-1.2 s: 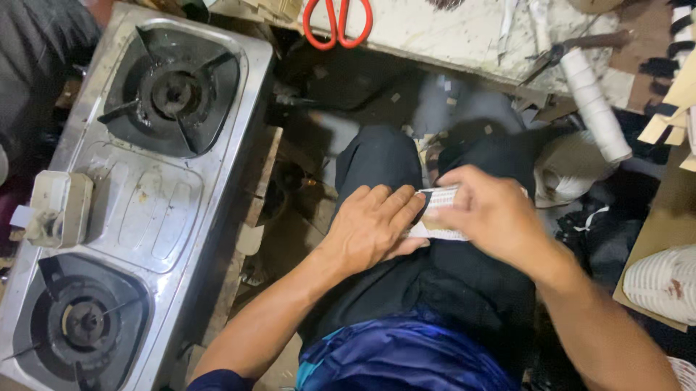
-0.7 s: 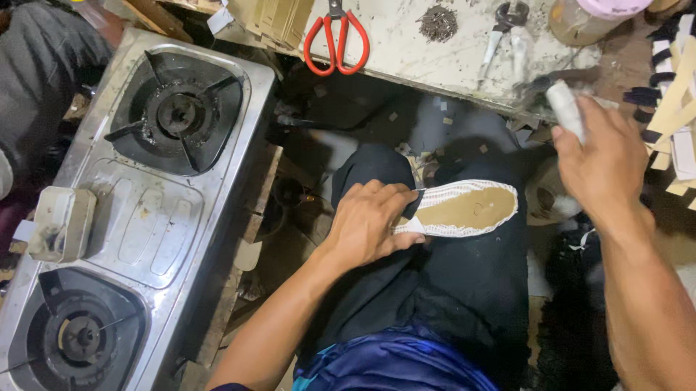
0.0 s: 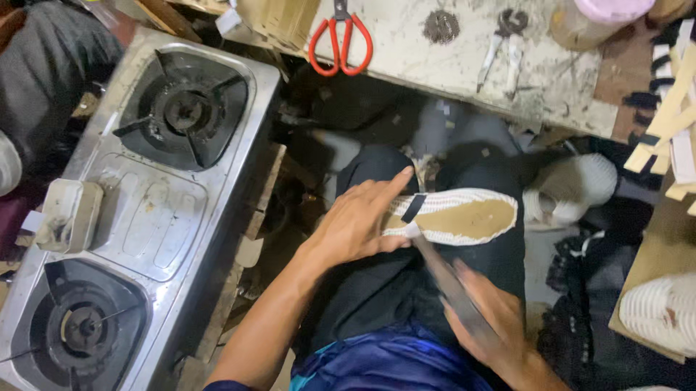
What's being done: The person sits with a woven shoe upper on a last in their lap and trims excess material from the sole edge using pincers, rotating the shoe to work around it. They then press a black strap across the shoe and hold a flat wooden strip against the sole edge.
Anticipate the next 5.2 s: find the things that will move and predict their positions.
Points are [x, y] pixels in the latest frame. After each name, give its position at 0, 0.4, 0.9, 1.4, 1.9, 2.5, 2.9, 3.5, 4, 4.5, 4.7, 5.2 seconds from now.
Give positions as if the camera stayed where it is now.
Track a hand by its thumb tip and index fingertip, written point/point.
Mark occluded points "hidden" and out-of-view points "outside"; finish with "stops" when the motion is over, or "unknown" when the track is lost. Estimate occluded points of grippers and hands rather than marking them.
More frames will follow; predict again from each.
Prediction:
white woven shoe on a last: [446, 217] [438, 212] [430, 210] [419, 217] [419, 217] [435, 205] [440, 204] [436, 198] [438, 201] [442, 205] stops
hammer with white-wrapped handle: [462, 304] [509, 294] [487, 287] [486, 305] [492, 261] [527, 189] [470, 205] [471, 202] [467, 206] [498, 239] [522, 332] [471, 245]
notched tan cardboard heel piece: [248, 252] [248, 252] [248, 252] [248, 243] [370, 258] [381, 197] [391, 201] [389, 193] [390, 198] stops
left hand: [404, 246]/[402, 171] [398, 235]/[384, 189] [380, 243]/[372, 200] [255, 258]/[243, 250] [359, 275]/[355, 255] [370, 220]/[376, 196] [376, 223]/[380, 171] [373, 214]/[381, 153] [372, 220]/[385, 171] [372, 224]/[383, 180] stops
right hand: [452, 300]/[464, 268] [484, 291]/[479, 290] [478, 280]/[493, 261] [476, 310]/[495, 285] [480, 280]/[493, 263] [497, 201]/[521, 187] [457, 217]/[478, 200] [452, 213]/[474, 195] [452, 218]/[472, 200] [466, 244]/[491, 216] [452, 275]/[454, 262] [446, 273]/[454, 257]

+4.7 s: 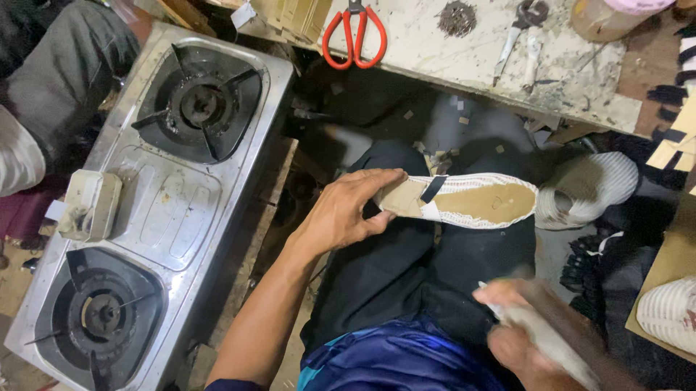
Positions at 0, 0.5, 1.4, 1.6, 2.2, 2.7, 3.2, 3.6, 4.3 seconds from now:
white woven shoe on a last: [457, 200] [459, 198] [448, 215] [448, 215] [450, 222] [461, 210] [439, 204] stops
hammer with white-wrapped handle: [541, 331] [487, 241] [498, 301] [524, 297] [583, 91] [594, 92] stops
notched tan cardboard heel piece: [402, 198] [405, 197] [414, 19] [403, 21] [395, 22] stops
left hand: [386, 217]/[399, 173] [385, 219]/[398, 177] [410, 43]/[405, 16] [402, 49]/[393, 16] [422, 241]/[439, 189] [421, 224]/[440, 176] [319, 22]/[317, 20] [316, 6]/[312, 7] [397, 215]/[400, 201]
right hand: [467, 272]/[469, 258] [460, 270]/[468, 254] [496, 267]/[516, 247] [503, 272]/[525, 252] [580, 120]/[592, 87] [529, 222]/[542, 205] [474, 257]/[480, 237] [477, 247]/[484, 230] [522, 229]/[525, 209]

